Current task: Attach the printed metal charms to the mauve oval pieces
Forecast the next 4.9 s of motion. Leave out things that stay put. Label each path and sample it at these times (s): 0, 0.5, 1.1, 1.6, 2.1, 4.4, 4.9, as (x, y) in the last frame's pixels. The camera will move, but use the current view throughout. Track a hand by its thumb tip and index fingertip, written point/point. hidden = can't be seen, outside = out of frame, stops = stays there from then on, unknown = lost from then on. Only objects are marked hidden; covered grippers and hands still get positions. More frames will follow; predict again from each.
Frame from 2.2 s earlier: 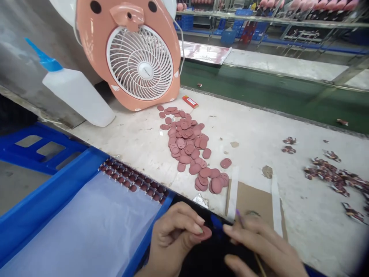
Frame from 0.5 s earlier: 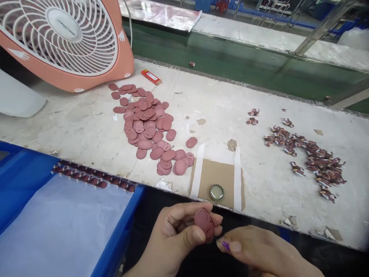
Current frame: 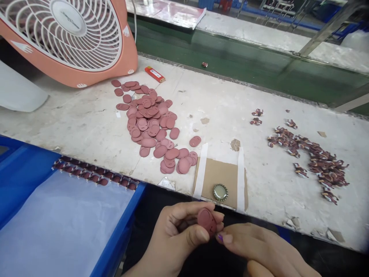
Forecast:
wooden glue applicator with purple tip: hidden (293, 246) (299, 249) (268, 258) (286, 219) hidden (343, 146)
mauve oval piece: (206, 222) (202, 216) (206, 214) (207, 218) (203, 214) hidden hidden
printed metal charm: hidden hidden hidden hidden hidden (286, 79) (275, 91)
left hand: (213, 229)/(213, 209) (206, 218)/(209, 202) (209, 217)/(210, 201) (212, 221)/(212, 205) (208, 217)/(210, 201) unknown

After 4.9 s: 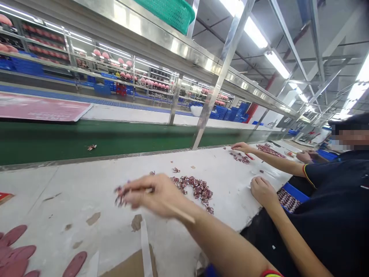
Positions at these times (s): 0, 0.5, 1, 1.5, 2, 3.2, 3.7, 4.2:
wooden glue applicator with purple tip: (172, 207) outside outside outside outside hidden hidden outside
printed metal charm: (121, 196) outside outside outside outside hidden hidden outside
right hand: (120, 184)/(120, 183) outside outside unknown

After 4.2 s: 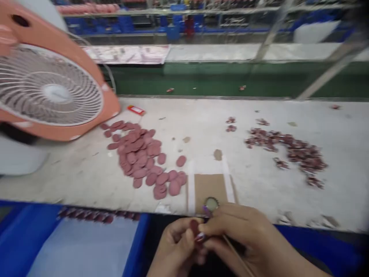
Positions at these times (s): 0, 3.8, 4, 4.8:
wooden glue applicator with purple tip: (231, 245) (223, 230) (227, 229) (249, 226)
mauve oval piece: (195, 229) (110, 229) stops
printed metal charm: (200, 238) (104, 230) stops
mauve oval piece: (137, 182) (135, 184) (136, 210) (164, 233)
left hand: (187, 234)/(197, 228) (152, 214)/(140, 193) (133, 224)/(136, 222) (157, 234)/(164, 214)
right hand: (205, 232)/(200, 246) (210, 224)/(200, 219) unknown

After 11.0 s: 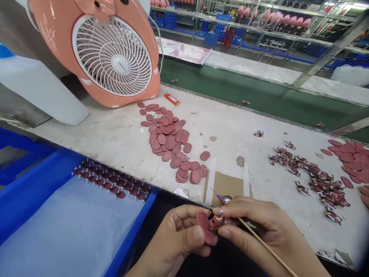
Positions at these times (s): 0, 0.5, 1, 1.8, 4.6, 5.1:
wooden glue applicator with purple tip: (254, 234) (248, 233) (244, 237) (235, 238) hidden hidden
mauve oval piece: (205, 228) (203, 221) (201, 221) (195, 219) (119, 202) (123, 202)
printed metal charm: (217, 221) (211, 220) (209, 224) (201, 226) (117, 204) (120, 203)
left hand: (207, 229)/(209, 219) (208, 225)/(209, 220) (206, 225)/(208, 220) (197, 223)/(201, 218) (127, 201)/(125, 201) (126, 200)/(123, 200)
right hand: (218, 224)/(212, 220) (216, 226)/(209, 222) (214, 229)/(208, 230) (209, 228)/(203, 231) unknown

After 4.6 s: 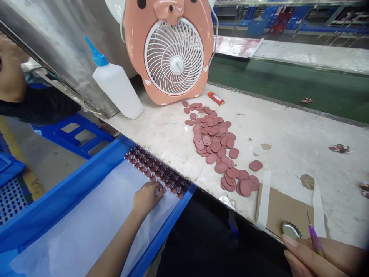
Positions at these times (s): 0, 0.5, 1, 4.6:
wooden glue applicator with purple tip: hidden hidden (339, 275) outside
printed metal charm: (157, 190) (158, 190) (164, 186) (164, 186)
mauve oval piece: hidden hidden (230, 181) (284, 245)
left hand: (164, 190)/(162, 188) (163, 188)/(160, 188) (231, 210)/(234, 191) (295, 254)/(284, 237)

